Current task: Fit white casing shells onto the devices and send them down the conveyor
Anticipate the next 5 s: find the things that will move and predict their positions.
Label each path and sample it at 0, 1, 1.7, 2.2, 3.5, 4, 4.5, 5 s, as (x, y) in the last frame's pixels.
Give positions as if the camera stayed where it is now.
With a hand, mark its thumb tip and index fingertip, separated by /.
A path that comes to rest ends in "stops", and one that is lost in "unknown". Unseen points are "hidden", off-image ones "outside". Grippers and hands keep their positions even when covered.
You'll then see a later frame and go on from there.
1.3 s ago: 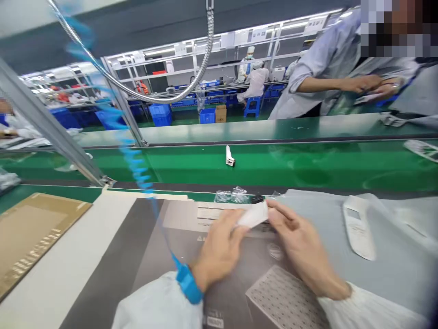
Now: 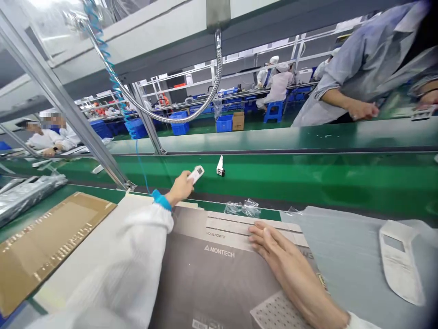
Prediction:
white handheld device: (196, 175) (150, 178) stops
white handheld device: (220, 165) (251, 246) (215, 218) (211, 218) (254, 236) (239, 242) (232, 226) (200, 172)
white casing shell: (401, 260) (401, 260) (401, 260) (395, 257) (258, 238) (241, 245) (232, 226) (200, 172)
left hand: (194, 182)/(194, 178) (250, 226)/(252, 216) (224, 225)/(228, 228) (224, 218)/(226, 224) (261, 247)/(260, 233) (263, 250)/(255, 225) (227, 223)/(227, 220) (202, 180)/(199, 179)
right hand: (264, 228)/(255, 223) (257, 240)/(250, 228) (253, 231)/(256, 238) (380, 220)/(371, 214) (275, 220)/(260, 225) (264, 227)/(250, 226) (270, 220)/(258, 220) (262, 225)/(255, 222)

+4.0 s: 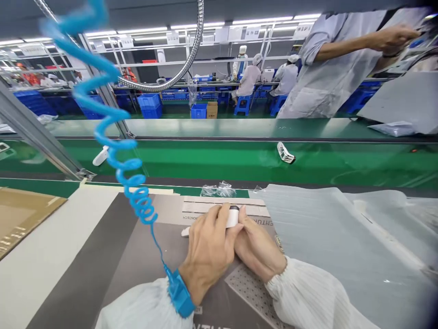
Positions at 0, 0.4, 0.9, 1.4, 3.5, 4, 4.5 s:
white handheld device: (222, 219) (210, 206) (173, 155) (90, 153) stops
white handheld device: (285, 153) (285, 153) (285, 153) (259, 152) (199, 199) (205, 198) (210, 204)
white casing shell: (224, 222) (210, 206) (173, 155) (90, 153) stops
white casing shell: hidden hidden hidden hidden (394, 219) (322, 186) (224, 210)
left hand: (235, 225)/(228, 203) (203, 205)/(202, 202) (176, 165)/(173, 164) (195, 204)/(200, 199) (208, 198)/(203, 197) (219, 204)/(212, 192) (221, 207)/(219, 208)
right hand: (237, 204)/(224, 205) (241, 198)/(230, 199) (235, 203)/(228, 201) (262, 159)/(265, 155) (368, 220)/(378, 223) (318, 184)/(326, 182) (231, 211)/(228, 192)

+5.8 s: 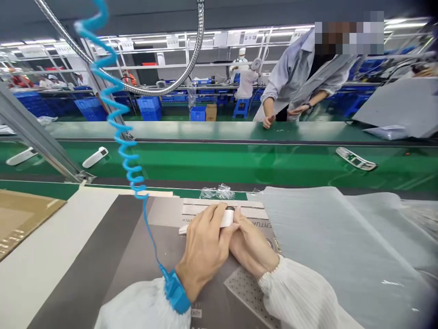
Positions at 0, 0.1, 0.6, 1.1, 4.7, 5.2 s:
white handheld device: (220, 219) (224, 214) (177, 157) (51, 171) stops
white casing shell: (222, 222) (225, 217) (174, 158) (74, 167) stops
left hand: (234, 224)/(230, 204) (226, 224)/(224, 207) (171, 166)/(170, 168) unknown
right hand: (234, 205)/(221, 207) (239, 200)/(228, 204) (235, 202)/(227, 204) (339, 262)/(333, 232) unknown

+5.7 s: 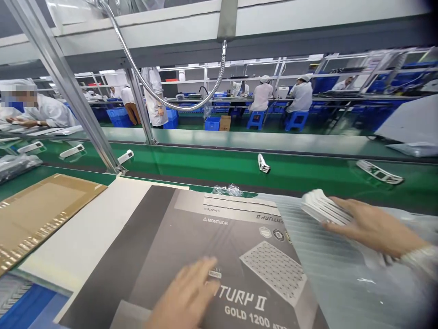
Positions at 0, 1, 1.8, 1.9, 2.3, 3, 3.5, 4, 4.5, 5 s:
white handheld device: (263, 164) (263, 164) (228, 187) (232, 193) (223, 195) (202, 183) (208, 187) (210, 186) (227, 197) (243, 206)
stack of white casing shells: (330, 211) (314, 202) stops
white casing shell: hidden hidden hidden hidden hidden hidden (328, 221) (342, 237) (233, 205) (245, 206)
left hand: (211, 302)/(217, 267) (198, 189)/(201, 188) (221, 192)/(218, 179) (223, 198)/(224, 189) (215, 199)/(219, 197) (207, 184)/(207, 190) (215, 186)/(213, 192) (216, 187)/(214, 190) (226, 202)/(229, 195) (239, 214)/(240, 203)
right hand: (323, 220)/(324, 200) (234, 209)/(233, 207) (238, 174)/(234, 173) (241, 177)/(235, 177) (235, 199)/(235, 206) (323, 210)/(331, 212) (362, 230)/(373, 233) (384, 234)/(387, 243) (240, 204)/(238, 199) (255, 189)/(242, 193)

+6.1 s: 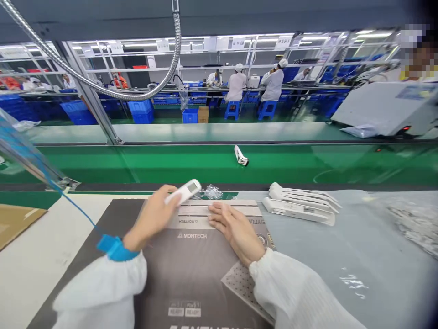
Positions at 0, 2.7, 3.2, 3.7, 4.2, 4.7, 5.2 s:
white handheld device: (183, 192) (79, 166) stops
white handheld device: (241, 155) (151, 218) (150, 219) (151, 205) (189, 213) (208, 225) (178, 222)
white casing shell: (183, 192) (83, 167) stops
white casing shell: hidden hidden (97, 239) (139, 232) (163, 218) (187, 227) (154, 225)
left hand: (182, 193)/(181, 192) (191, 221)/(191, 201) (198, 229)/(196, 203) (186, 197)/(195, 206) (207, 218)/(211, 203) (230, 237)/(220, 223) (220, 220)/(217, 207)

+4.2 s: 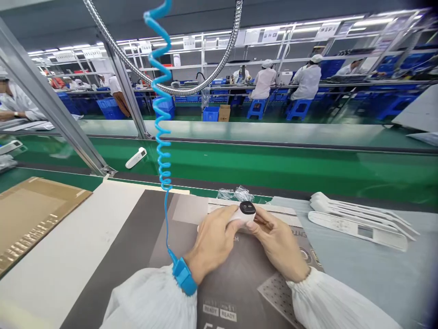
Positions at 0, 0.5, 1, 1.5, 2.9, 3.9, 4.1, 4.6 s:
white handheld device: (240, 216) (269, 233) (251, 227) (195, 159) (155, 154) stops
white casing shell: (242, 221) (271, 236) (253, 230) (195, 159) (155, 154) stops
left hand: (243, 222)/(244, 207) (269, 247)/(252, 229) (258, 227)/(253, 212) (185, 165)/(183, 157) (206, 191)/(205, 189) (201, 192)/(199, 188) stops
right hand: (247, 219)/(243, 202) (273, 202)/(262, 221) (255, 212)/(241, 212) (252, 208)/(241, 209) (266, 232)/(261, 219) (252, 233)/(250, 216) stops

